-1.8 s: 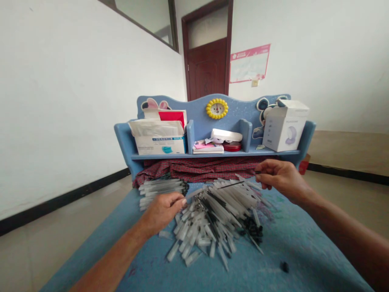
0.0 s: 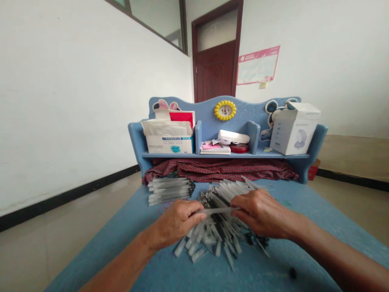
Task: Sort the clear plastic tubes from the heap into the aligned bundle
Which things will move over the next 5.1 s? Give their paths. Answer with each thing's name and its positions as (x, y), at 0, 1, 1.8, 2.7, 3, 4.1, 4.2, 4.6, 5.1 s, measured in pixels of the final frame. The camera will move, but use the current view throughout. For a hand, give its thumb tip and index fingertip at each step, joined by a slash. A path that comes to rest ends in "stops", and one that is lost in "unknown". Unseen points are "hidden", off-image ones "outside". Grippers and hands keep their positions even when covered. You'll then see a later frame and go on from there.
clear plastic pen tube: (216, 211) (260, 185) hidden hidden hidden hidden hidden hidden hidden
left hand: (206, 215)/(204, 221) (193, 218)/(185, 229) (171, 196)/(172, 196) (202, 209)/(205, 206) (207, 215)/(208, 216) (206, 217)/(208, 219) (206, 216)/(208, 218) (205, 214)/(205, 217) (205, 213)/(206, 215)
right hand: (235, 212)/(240, 215) (270, 187)/(278, 199) (242, 189)/(247, 194) (226, 202)/(236, 216) (225, 207)/(236, 220) (226, 212)/(230, 213) (226, 207)/(236, 216) (227, 203)/(234, 213) (224, 210)/(224, 200)

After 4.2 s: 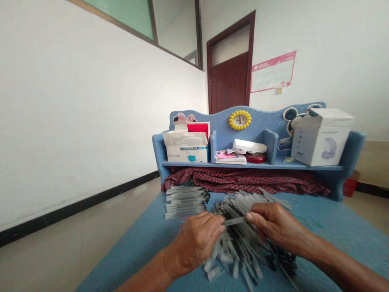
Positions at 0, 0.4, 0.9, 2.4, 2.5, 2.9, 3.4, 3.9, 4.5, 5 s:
clear plastic pen tube: (234, 221) (232, 219) (233, 218) (234, 223) (237, 226) (237, 227) (208, 200) (225, 215) (227, 222) (251, 255)
left hand: (223, 228)/(225, 230) (222, 225)/(222, 228) (222, 224)/(223, 227) (223, 227)/(225, 229) (226, 231)/(227, 233) (226, 232)/(227, 234) (202, 204)/(203, 209) (217, 219)/(218, 223) (218, 227)/(215, 235) (239, 263)/(220, 278)
right hand: (245, 220)/(255, 232) (245, 215)/(253, 227) (242, 224)/(241, 212) (275, 228)/(276, 233) (264, 226)/(263, 229) (257, 228)/(259, 238) (282, 206)/(284, 214) (255, 219)/(259, 220) (244, 226)/(248, 226) (273, 274)/(288, 272)

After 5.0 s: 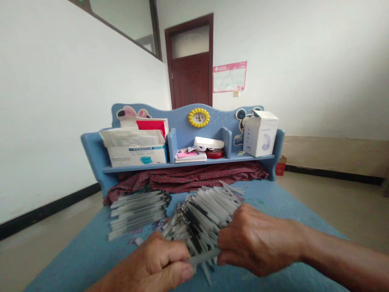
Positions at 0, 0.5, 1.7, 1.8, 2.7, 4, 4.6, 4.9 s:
clear plastic pen tube: (204, 257) (228, 191) hidden hidden hidden hidden hidden hidden
left hand: (191, 271)/outside (177, 235)/(176, 243) (134, 236)/(138, 241) (136, 234)/(138, 238) (180, 230)/(185, 233) (179, 230)/(185, 227) stops
right hand: (221, 268)/(235, 259) (229, 199)/(233, 204) (216, 202)/(224, 209) (216, 201)/(223, 208) (206, 210)/(218, 223) (206, 208)/(213, 218) (205, 209)/(213, 221) (206, 219)/(210, 216)

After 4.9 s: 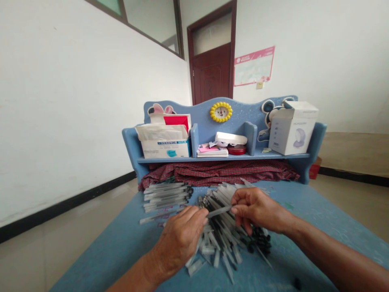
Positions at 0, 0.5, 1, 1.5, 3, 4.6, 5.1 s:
clear plastic pen tube: (219, 212) (219, 212) (219, 213) (183, 199) (208, 205) (282, 209) (235, 196)
left hand: (204, 220)/(210, 218) (205, 221)/(212, 218) (207, 222)/(214, 226) (177, 204)/(179, 210) (197, 212)/(201, 218) (157, 251)/(140, 280) (197, 229)/(188, 236)
right hand: (229, 212)/(233, 210) (232, 212)/(235, 209) (233, 207)/(236, 202) (244, 181)/(248, 178) (251, 212)/(253, 212) (288, 223)/(301, 234) (236, 201)/(240, 204)

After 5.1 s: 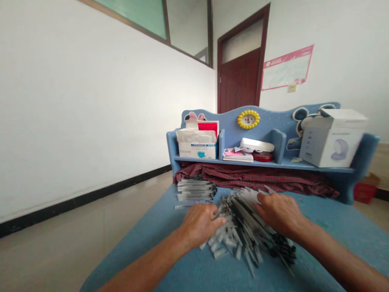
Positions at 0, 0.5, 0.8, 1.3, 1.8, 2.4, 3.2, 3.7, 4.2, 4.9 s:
clear plastic pen tube: (184, 206) (203, 205) (216, 204) (241, 202) (244, 204) (244, 203) (244, 202) (244, 202) (242, 203) (248, 208)
left hand: (222, 218)/(214, 223) (193, 207)/(195, 209) (209, 199)/(211, 203) (232, 206)/(235, 208) (234, 207)/(238, 212) (233, 207)/(239, 211) (233, 206)/(239, 211) (233, 205)/(238, 210) (232, 205)/(234, 212) (237, 212)/(240, 218)
right hand: (259, 202)/(262, 205) (264, 198)/(270, 201) (258, 193)/(265, 203) (250, 197)/(260, 212) (254, 203)/(263, 211) (253, 199)/(262, 209) (252, 205)/(253, 198) (252, 197)/(262, 208) (282, 222)/(279, 224) (265, 208)/(264, 214)

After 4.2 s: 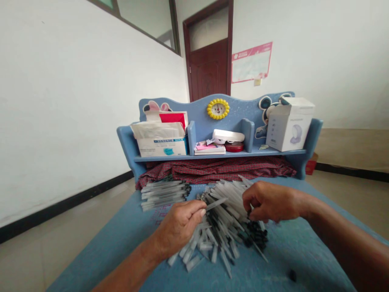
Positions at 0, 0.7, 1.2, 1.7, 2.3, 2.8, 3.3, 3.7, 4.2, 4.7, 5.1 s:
clear plastic pen tube: (215, 204) (221, 210) (195, 201) (203, 200) (210, 220) (213, 245) (279, 199) (239, 188) hidden hidden hidden
left hand: (203, 210)/(207, 216) (209, 217)/(213, 222) (185, 205)/(188, 207) (193, 206)/(196, 210) (209, 228)/(208, 238) (203, 257)/(191, 272) (157, 251)/(141, 275) (192, 226)/(189, 232) (162, 205)/(164, 207) (161, 208)/(161, 209) (203, 213)/(205, 217)
right hand: (255, 217)/(252, 219) (238, 206)/(238, 212) (251, 186)/(254, 193) (249, 201)/(251, 206) (226, 222)/(233, 227) (229, 251)/(241, 251) (288, 212)/(298, 221) (239, 192)/(243, 196) (240, 191)/(246, 196) (240, 192)/(245, 196) (226, 201)/(236, 215)

